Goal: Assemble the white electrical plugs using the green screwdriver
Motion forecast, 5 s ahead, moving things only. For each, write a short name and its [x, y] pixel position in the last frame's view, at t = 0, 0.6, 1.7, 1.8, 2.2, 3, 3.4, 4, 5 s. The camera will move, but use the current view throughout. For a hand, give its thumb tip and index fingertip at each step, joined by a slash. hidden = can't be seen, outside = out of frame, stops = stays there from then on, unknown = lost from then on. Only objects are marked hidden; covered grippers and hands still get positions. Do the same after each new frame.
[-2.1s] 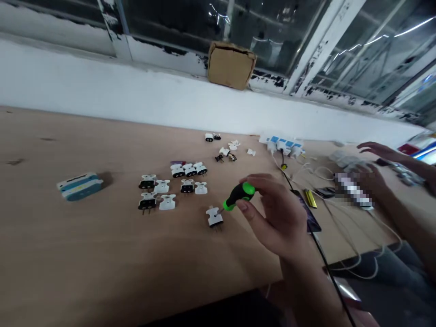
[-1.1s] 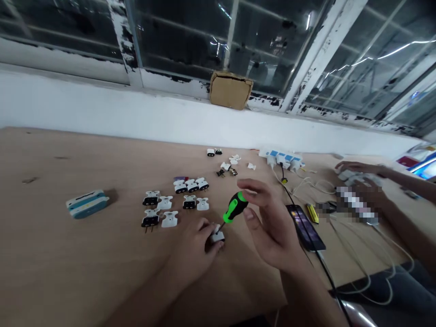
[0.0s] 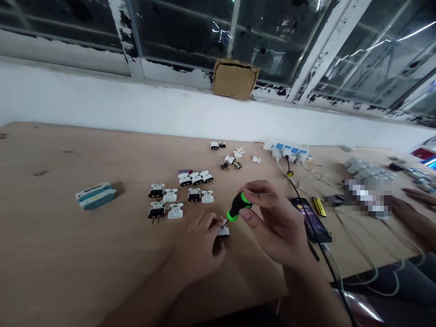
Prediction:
green and black screwdriver: [236, 209] [239, 204] [264, 204] [268, 202] [279, 215] [247, 205] [245, 197] stops
white two-pin plug: [223, 231] [223, 229] [232, 225] [234, 223] [229, 183] [222, 177] stops
white plug body with black insert: [195, 194] [195, 194] [195, 194] [195, 194] [195, 194] hidden hidden [208, 219] [210, 226]
white plug cover: [208, 196] [208, 196] [208, 196] [208, 196] [207, 197] [207, 197] [214, 202] [227, 209] [224, 213]
left hand: [219, 242]/[226, 232] [220, 234]/[226, 225] [231, 232]/[230, 228] [234, 229]/[232, 224] [231, 186]/[228, 177] [193, 204]/[206, 201] [212, 215]/[221, 209] [212, 226]/[207, 220] [215, 231]/[208, 230]
right hand: [246, 214]/[243, 199] [242, 214]/[241, 195] [260, 207]/[263, 204] [262, 203]/[265, 199] [271, 187]/[274, 185] [238, 184]/[240, 183] [222, 211]/[215, 202] [223, 212]/[218, 205] [218, 213]/[212, 221]

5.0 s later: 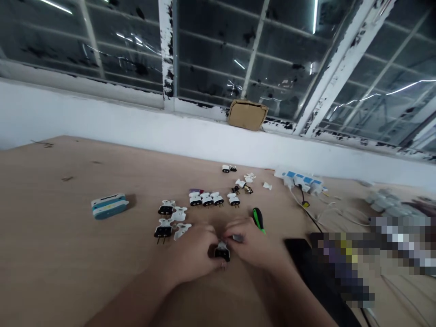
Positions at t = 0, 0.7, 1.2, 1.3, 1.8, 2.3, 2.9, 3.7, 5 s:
white plug cover: [236, 238] [237, 242] [238, 242] [239, 239] [238, 234] [236, 235] [240, 237] [236, 236] [236, 252]
left hand: [225, 262]/[217, 260] [227, 266]/[222, 256] [226, 265]/[223, 248] [227, 264]/[224, 246] [227, 264]/[225, 251] [228, 263]/[225, 250] [228, 263]/[225, 250] [225, 258]/[221, 249] [224, 257]/[221, 247]
right hand: [228, 239]/[222, 248] [232, 240]/[227, 250] [233, 244]/[225, 249] [235, 239]/[227, 243] [242, 230]/[239, 233] [232, 230]/[237, 235] [235, 239]/[234, 238] [237, 235]/[236, 237] [244, 258]/[233, 244]

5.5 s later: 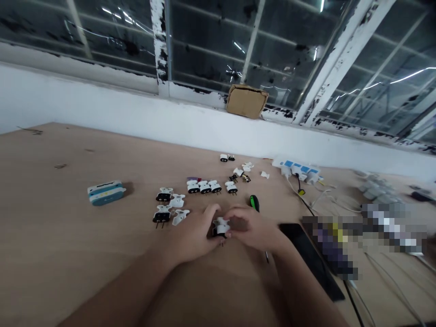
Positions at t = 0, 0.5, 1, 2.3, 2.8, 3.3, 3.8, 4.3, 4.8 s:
left hand: [221, 238]/[221, 217] [222, 233]/[222, 226] [224, 233]/[219, 232] [224, 234]/[220, 231] [223, 233]/[220, 229] [222, 233]/[219, 230] [221, 234]/[217, 232] [222, 232]/[218, 231] [222, 233]/[219, 229]
right hand: [227, 233]/[224, 224] [226, 233]/[217, 231] [354, 324]/[343, 326] [322, 235]/[319, 225] [347, 252]/[338, 247] unknown

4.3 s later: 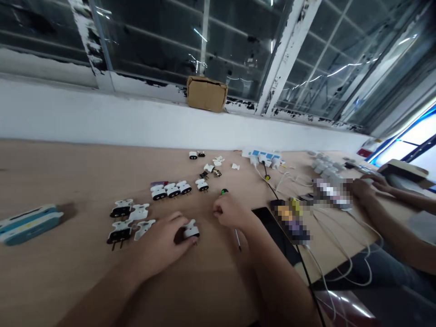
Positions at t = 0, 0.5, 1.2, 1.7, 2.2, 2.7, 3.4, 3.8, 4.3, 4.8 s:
green and black screwdriver: [236, 234] [236, 234] [236, 234] [236, 234] [236, 234] [230, 207] [224, 192] stops
white plug body with black insert: [191, 232] [192, 231] [190, 235] [190, 233] [189, 234] [194, 235] [200, 240] stops
white plug cover: [191, 229] [192, 229] [190, 233] [190, 231] [189, 233] [194, 233] [200, 238] stops
left hand: [193, 235]/[189, 235] [193, 236]/[191, 232] [195, 240]/[190, 234] [194, 241]/[191, 235] [195, 240]/[191, 235] [194, 241]/[193, 238] [201, 247]/[200, 244] [202, 250]/[203, 247] stops
right hand: [219, 214]/[216, 218] [205, 218]/[200, 220] [201, 229]/[191, 234] [199, 232]/[192, 239] [197, 230]/[190, 237] [223, 206]/[225, 193] [227, 187]/[237, 169] [224, 190]/[233, 171] [221, 191]/[232, 171] [222, 187]/[235, 172]

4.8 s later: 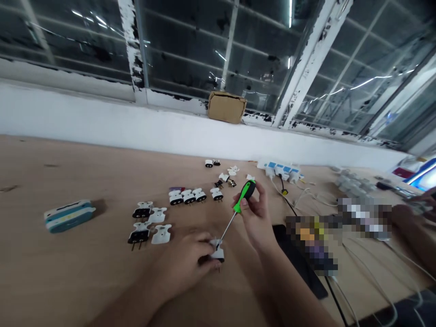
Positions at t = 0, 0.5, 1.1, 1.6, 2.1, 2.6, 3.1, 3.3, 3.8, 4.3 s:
green and black screwdriver: [240, 204] [238, 207] [236, 209] [236, 218] [239, 219] [236, 222] [237, 219] [238, 218] [238, 222] [239, 221]
right hand: [241, 198]/[253, 183] [241, 203]/[255, 181] [244, 208]/[254, 182] [245, 220]/[257, 198] [253, 219]/[260, 200] [251, 222]/[258, 201] [252, 219]/[257, 197] [248, 218]/[259, 193] [249, 223]/[260, 202] [252, 224]/[260, 203]

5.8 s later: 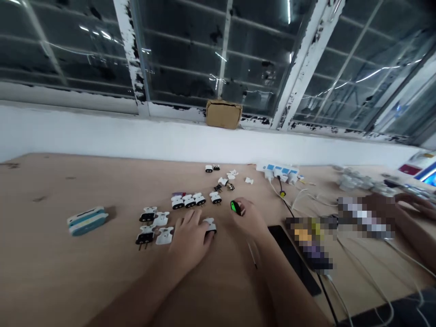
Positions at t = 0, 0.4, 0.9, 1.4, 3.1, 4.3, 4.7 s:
white plug body with black insert: [211, 226] [218, 216] [216, 213] stops
white plug cover: [211, 224] [218, 214] [216, 211] stops
white plug body with black insert: [145, 236] [145, 236] [165, 241] [185, 246] [190, 246] [195, 248] [195, 249]
left hand: [209, 230]/[208, 230] [214, 222]/[214, 216] [152, 240]/[161, 233] [180, 252]/[187, 248] [192, 253]/[196, 233] [197, 258]/[199, 242] [195, 256]/[194, 245]
right hand: [233, 211]/[233, 203] [238, 211]/[239, 202] [202, 232]/[195, 231] [190, 253]/[180, 241] [199, 242]/[198, 246] [205, 238]/[204, 242] [204, 235]/[203, 239]

